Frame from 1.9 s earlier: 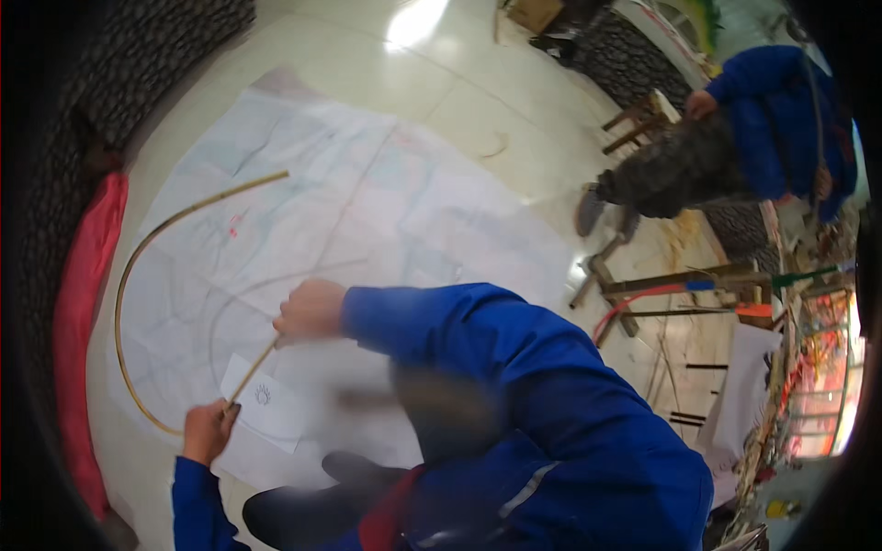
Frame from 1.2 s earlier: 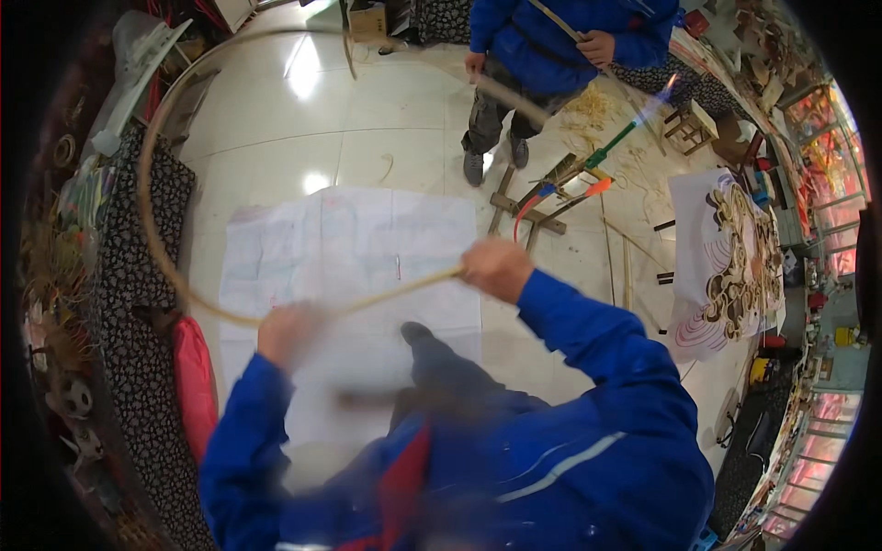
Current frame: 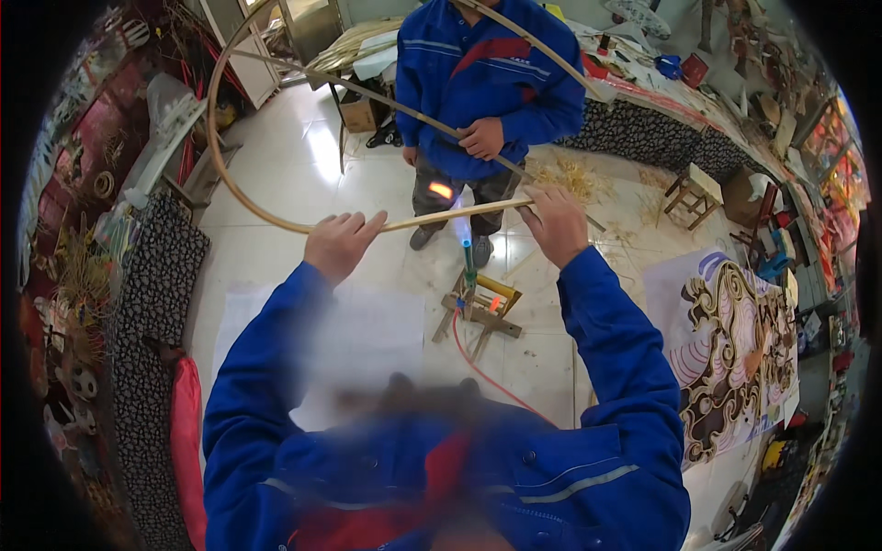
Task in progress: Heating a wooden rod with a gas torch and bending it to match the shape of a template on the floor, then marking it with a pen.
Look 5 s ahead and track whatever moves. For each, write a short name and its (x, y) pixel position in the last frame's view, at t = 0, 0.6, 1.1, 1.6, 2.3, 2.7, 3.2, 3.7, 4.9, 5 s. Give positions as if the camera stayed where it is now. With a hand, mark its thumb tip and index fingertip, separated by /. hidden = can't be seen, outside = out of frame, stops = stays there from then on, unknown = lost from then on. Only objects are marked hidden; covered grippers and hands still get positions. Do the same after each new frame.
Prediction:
curved bamboo rod: (214, 83) (177, 65) (212, 65) (268, 129) (250, 71) (211, 51) (159, 65) (137, 94) (275, 107) (283, 103)
left hand: (371, 233)/(382, 214) (356, 225)/(370, 207) (348, 227)/(358, 213) (350, 237)/(350, 229) (366, 219)/(369, 210) (382, 221)/(377, 205) (386, 215)/(384, 199) (382, 222)/(374, 210) (394, 220)/(370, 220) (404, 220)/(380, 220)
right hand: (525, 211)/(528, 190) (510, 211)/(512, 191) (510, 211)/(508, 192) (499, 206)/(499, 188) (505, 213)/(510, 202) (510, 206)/(509, 188) (512, 214)/(516, 196) (505, 212)/(509, 193) (506, 209)/(514, 200) (516, 209)/(524, 200)

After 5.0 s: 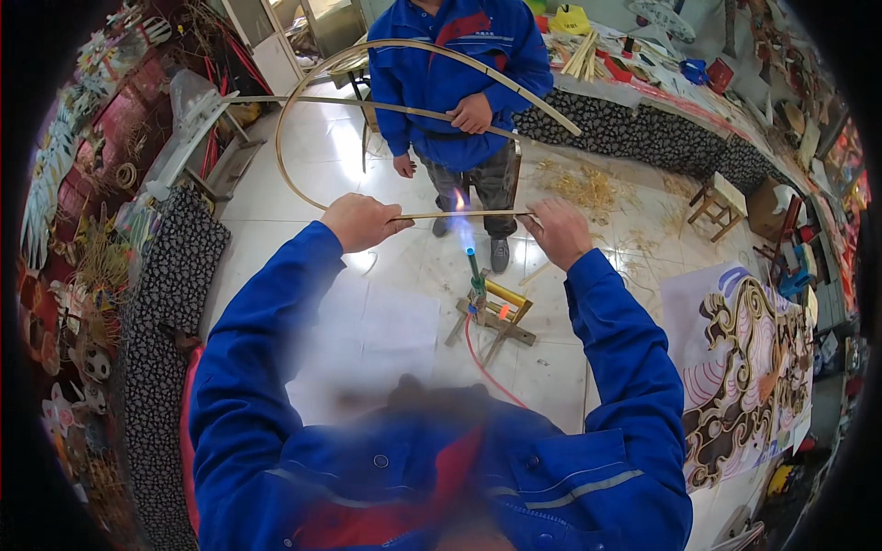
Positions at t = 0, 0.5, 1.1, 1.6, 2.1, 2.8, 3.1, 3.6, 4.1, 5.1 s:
curved bamboo rod: (287, 107) (282, 122) (242, 69) (228, 61) (174, 73) (259, 69) (246, 82) (229, 97) (249, 74) (227, 82)
left hand: (407, 226)/(383, 225) (393, 225)/(370, 227) (387, 228)/(372, 223) (417, 224)/(404, 217) (369, 232)/(359, 222) (421, 228)/(403, 222) (403, 233)/(380, 230) (394, 243)/(373, 245) (424, 233)/(419, 218) (391, 233)/(374, 231)
right hand: (523, 219)/(532, 210) (515, 220)/(524, 211) (510, 222)/(517, 212) (538, 226)/(551, 223) (499, 229)/(502, 216) (537, 231)/(553, 226) (516, 232)/(531, 228) (498, 232)/(520, 230) (533, 232)/(546, 217) (503, 221)/(519, 216)

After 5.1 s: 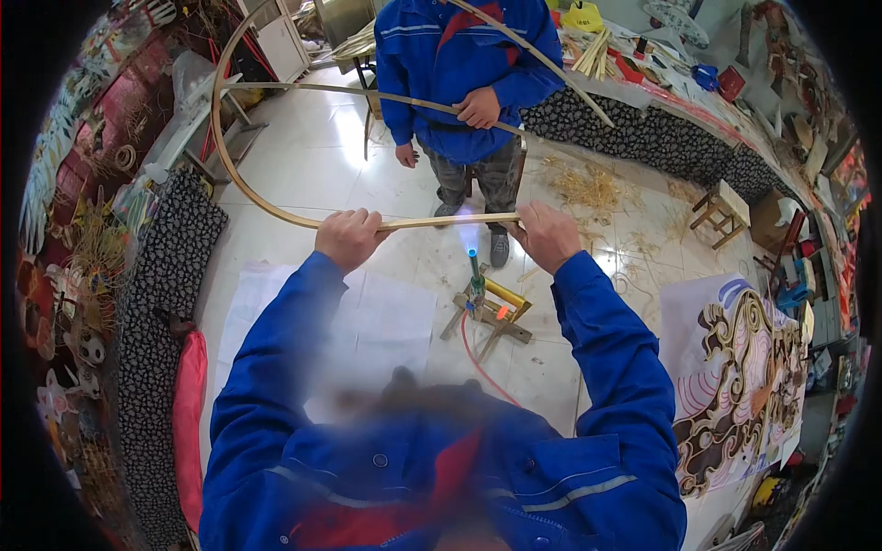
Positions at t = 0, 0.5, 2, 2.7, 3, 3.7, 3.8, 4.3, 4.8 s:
curved bamboo rod: (220, 69) (290, 112) (244, 74) (224, 117) (240, 118) (271, 101) (267, 101) (245, 113) (249, 141)
left hand: (390, 230)/(371, 228) (408, 218)/(380, 217) (411, 229)/(387, 227) (381, 242)/(358, 247) (403, 236)/(378, 244) (424, 232)/(392, 233) (420, 232)/(389, 234) (395, 230)/(366, 235) (381, 239)/(356, 249)
right hand: (507, 223)/(524, 218) (525, 214)/(546, 211) (537, 229)/(560, 224) (493, 234)/(519, 237) (514, 228)/(539, 233) (527, 255)/(548, 268) (524, 254)/(544, 268) (505, 242)/(528, 251) (498, 224)/(518, 223)

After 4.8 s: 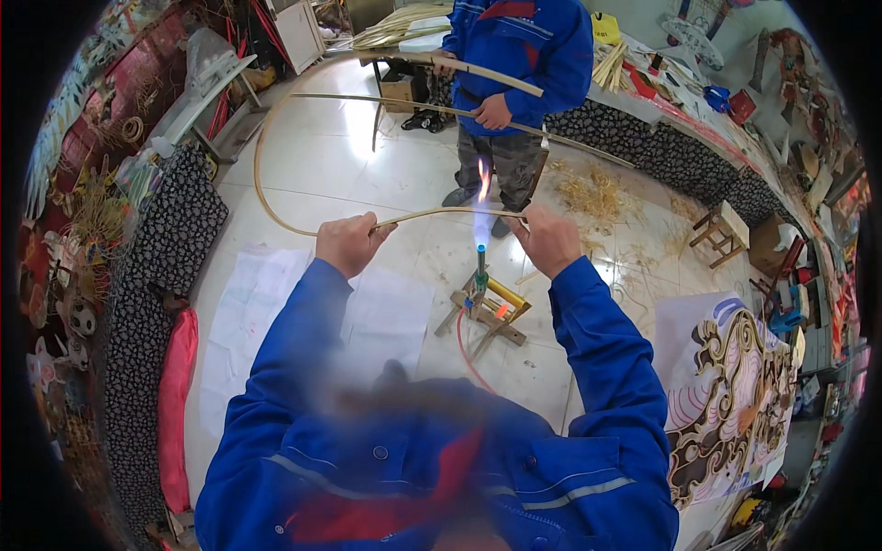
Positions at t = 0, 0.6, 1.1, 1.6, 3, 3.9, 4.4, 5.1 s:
curved bamboo rod: (269, 117) (247, 123) (253, 113) (291, 67) (259, 114) (222, 185) (188, 379) (161, 362)
left hand: (392, 227)/(366, 235) (394, 243)/(378, 252) (412, 230)/(392, 242) (442, 216)/(415, 215) (402, 233)/(380, 244) (393, 247)/(369, 260) (293, 402)/(282, 415) (178, 386)/(165, 379)
right hand: (508, 222)/(529, 222) (507, 225)/(533, 230) (522, 211)/(548, 220) (550, 248)/(566, 258) (506, 225)/(527, 232) (514, 236)/(531, 237) (355, 353)/(369, 343) (252, 408)/(268, 409)

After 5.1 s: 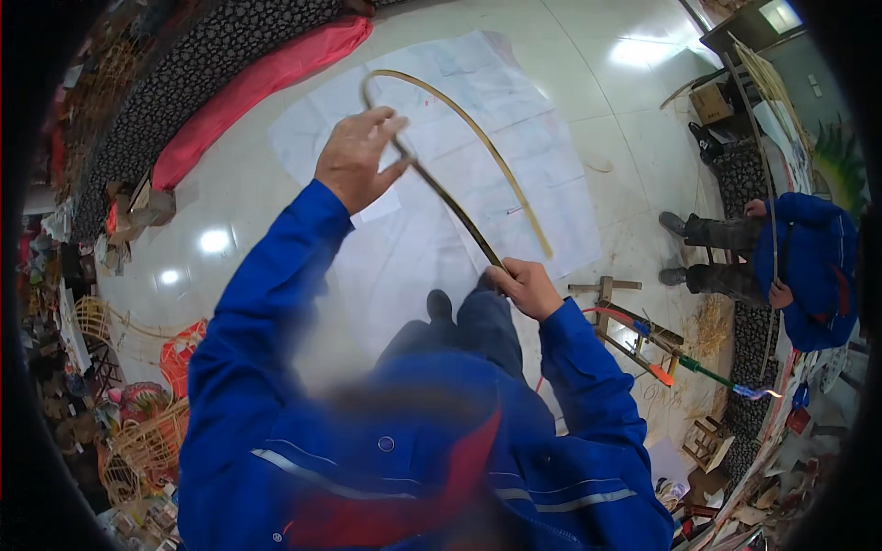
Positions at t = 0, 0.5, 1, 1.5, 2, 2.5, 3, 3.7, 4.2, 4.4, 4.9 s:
curved bamboo rod: (379, 73) (453, 40) (486, 12) outside outside outside outside (566, 60) (513, 157) (486, 170) (472, 158)
left hand: (415, 152)/(400, 123) (393, 148)/(390, 159) (329, 121)/(334, 124) (316, 90)/(321, 82) (314, 63)/(320, 57) (325, 33)/(329, 25) (344, 21)/(331, 4) (339, 130)/(331, 120) (337, 260)/(338, 255) (308, 236)/(308, 237) (311, 232)/(310, 234)
right hand: (488, 274)/(500, 288) (436, 189)/(444, 191) (431, 187)/(427, 197) (436, 157)/(430, 163) (436, 132)/(432, 141) (431, 130)/(428, 134) (439, 127)/(436, 129) (456, 195)/(452, 198) (439, 251)/(435, 253) (419, 247)/(415, 248) (420, 225)/(415, 225)

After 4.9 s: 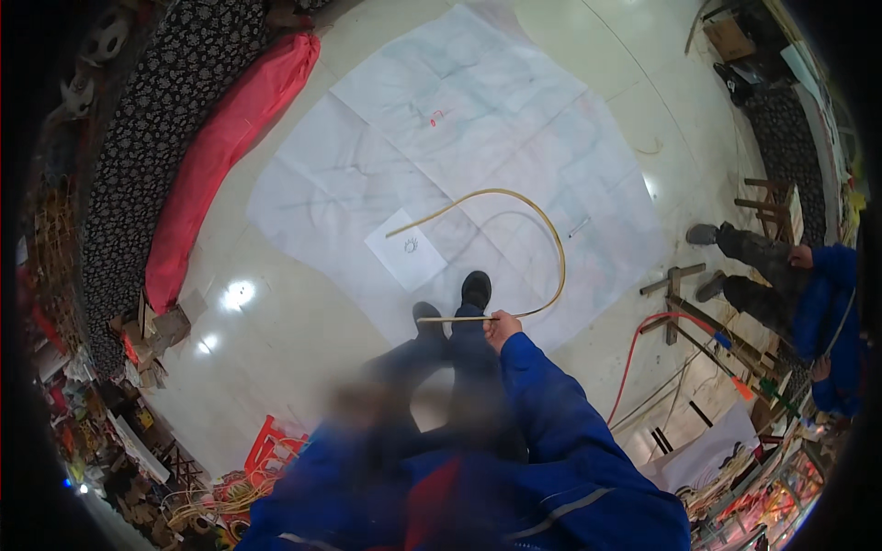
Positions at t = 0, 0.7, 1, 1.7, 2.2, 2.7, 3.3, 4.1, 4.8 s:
curved bamboo rod: (532, 205) (517, 138) (531, 157) (525, 156) (520, 154) (540, 195) (491, 190) (507, 162) (473, 218)
small white paper with a sketch: (405, 249) (403, 245) (408, 250) (411, 247) (417, 244) (339, 281) (309, 323) (439, 435) (485, 403)
left hand: (381, 389)/(378, 385) (382, 250)/(370, 239) (386, 255)/(374, 243) (391, 248)/(379, 235) (390, 246)/(381, 242) (326, 305)/(323, 302) (308, 352)/(307, 347) (454, 462)/(449, 459) (504, 420)/(498, 414)
right hand: (494, 311)/(489, 315) (510, 263)/(505, 266) (498, 272)/(495, 278) (497, 277)/(494, 282) (498, 276)/(496, 281) (472, 292)/(471, 300) (464, 312)/(459, 319) (506, 321)/(504, 328) (534, 376)/(540, 387)

